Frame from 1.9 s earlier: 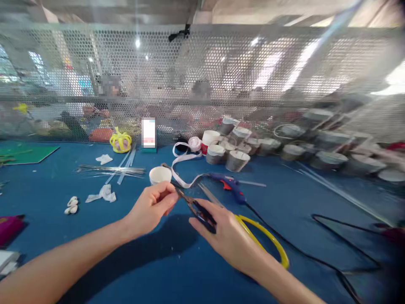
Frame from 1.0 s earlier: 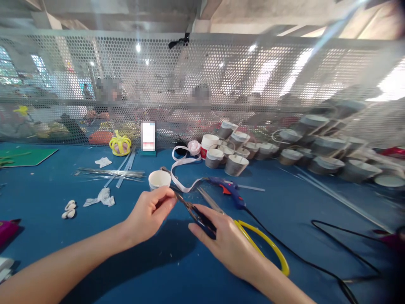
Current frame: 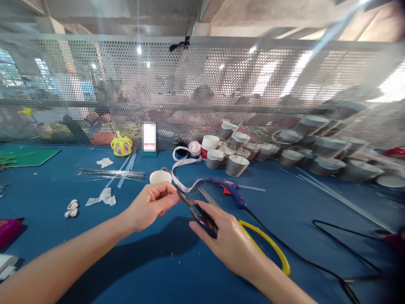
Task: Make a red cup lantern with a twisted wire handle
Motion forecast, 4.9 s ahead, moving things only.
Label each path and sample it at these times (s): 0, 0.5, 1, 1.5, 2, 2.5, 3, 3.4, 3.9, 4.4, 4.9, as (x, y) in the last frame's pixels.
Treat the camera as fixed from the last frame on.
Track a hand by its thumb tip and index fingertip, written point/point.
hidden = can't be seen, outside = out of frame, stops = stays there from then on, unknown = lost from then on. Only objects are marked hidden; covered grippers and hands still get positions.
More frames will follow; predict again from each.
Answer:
thin twisted wire: (177, 193) (177, 192) (165, 213) (162, 214) (161, 218) (161, 217) (163, 216) (164, 217) (164, 216) (165, 217) (171, 208)
left hand: (181, 194)/(174, 204) (178, 194)/(176, 202) (183, 195)/(173, 205) (180, 190)/(178, 199) (178, 193)/(177, 199) (181, 192)/(178, 201) (179, 191)/(181, 203) (180, 192)/(181, 204) (180, 191)/(179, 203) (180, 194)/(184, 206) (183, 197)/(186, 207)
right hand: (192, 221)/(188, 205) (191, 219)/(184, 208) (192, 221)/(186, 207) (192, 217)/(187, 209) (192, 218)/(189, 202) (191, 220)/(187, 206) (192, 218)/(187, 205) (190, 220)/(185, 210) (191, 218)/(187, 205) (192, 217)/(188, 210) (195, 213)/(190, 207)

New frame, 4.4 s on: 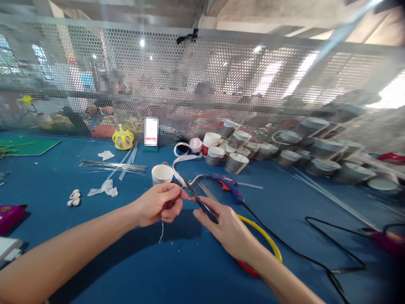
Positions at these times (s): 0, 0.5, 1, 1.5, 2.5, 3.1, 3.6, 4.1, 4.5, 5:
dark blue-handled pliers: (202, 204) (205, 200) (196, 206) (199, 242) stops
thin twisted wire: (167, 208) (174, 199) (161, 160) (171, 172) (197, 199) (200, 200) (206, 201) (205, 204) (211, 198) (214, 196)
left hand: (183, 186)/(186, 198) (186, 189)/(189, 199) (164, 166)/(167, 169) (171, 174)/(176, 175) (194, 204)/(191, 210) (199, 212)/(193, 216) (194, 213)/(195, 224) (199, 213)/(191, 235) (200, 215)/(186, 235) (197, 211)/(186, 224)
right hand: (194, 209)/(189, 203) (197, 205)/(191, 200) (190, 215)/(193, 197) (186, 226)/(188, 198) (208, 187)/(204, 192) (211, 188)/(209, 190) (204, 194)/(202, 202) (205, 194)/(204, 202) (202, 197)/(202, 206) (196, 204)/(197, 205)

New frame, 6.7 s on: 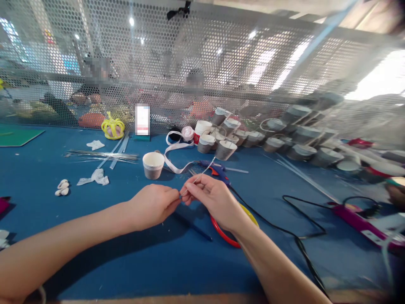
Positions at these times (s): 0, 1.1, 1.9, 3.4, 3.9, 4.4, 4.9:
thin twisted wire: (200, 177) (198, 178) (163, 135) (181, 158) (179, 174) stops
left hand: (179, 200)/(175, 207) (185, 195)/(182, 206) (160, 152)/(160, 161) (172, 174)/(169, 180) (176, 182)/(176, 188) stops
right hand: (186, 184)/(186, 189) (186, 182)/(188, 185) (194, 162)/(201, 169) (189, 140)/(190, 146) (185, 164)/(183, 168) (186, 164)/(184, 168) (186, 164)/(187, 168)

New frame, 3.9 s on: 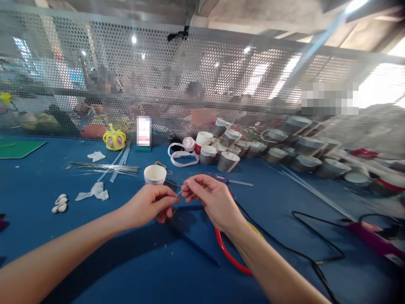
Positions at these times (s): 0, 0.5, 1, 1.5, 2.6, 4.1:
thin twisted wire: (181, 191) (180, 193) (180, 194) (181, 195) (180, 199) (179, 203)
left hand: (178, 200)/(178, 205) (178, 199)/(176, 207) (178, 201)/(176, 208) (179, 207)/(179, 211) (183, 208)/(180, 214) (184, 210)/(178, 218)
right hand: (187, 181)/(185, 184) (188, 181)/(187, 185) (188, 181)/(189, 185) (192, 178)/(192, 182) (186, 182)/(186, 188) (180, 189)/(183, 193)

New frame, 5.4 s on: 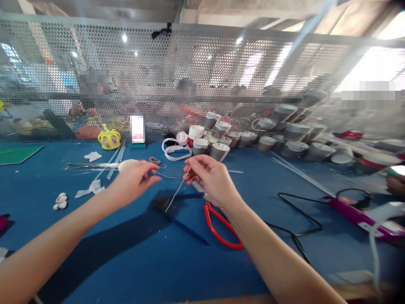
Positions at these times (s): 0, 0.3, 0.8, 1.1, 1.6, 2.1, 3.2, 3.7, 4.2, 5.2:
dark blue-handled pliers: (177, 213) (177, 213) (182, 191) (172, 146) (173, 152) stops
thin twisted wire: (178, 190) (163, 168) (153, 166) (163, 172) (167, 181) (175, 176) (170, 174) stops
left hand: (158, 179)/(157, 172) (163, 177)/(165, 186) (154, 167)/(156, 174) (163, 178)/(165, 187) (166, 187)/(165, 194) (167, 182)/(168, 179) (169, 180)/(175, 188) stops
right hand: (188, 159)/(186, 164) (169, 182)/(170, 173) (183, 202)/(175, 187) (167, 148)/(169, 142) (183, 151)/(187, 154) (210, 176)/(211, 173) (198, 182)/(202, 188) (203, 190)/(202, 192) (203, 190)/(202, 191) (202, 190)/(200, 186)

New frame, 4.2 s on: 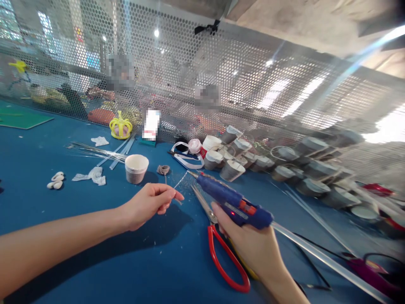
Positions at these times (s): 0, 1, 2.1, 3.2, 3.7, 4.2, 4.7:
blue hot glue gun: (234, 202) (232, 201) (234, 201) (233, 202) (235, 202) (234, 202) (233, 184)
left hand: (178, 188)/(183, 200) (178, 190)/(183, 201) (180, 190)/(185, 201) (178, 187)/(185, 199) (177, 188)/(185, 200) (176, 186)/(182, 199) (176, 187)/(180, 188)
right hand: (215, 211)/(212, 212) (214, 210)/(211, 204) (217, 207)/(214, 217) (214, 208)/(213, 218) (213, 205)/(222, 225) (212, 204)/(219, 222) (220, 184)/(225, 193)

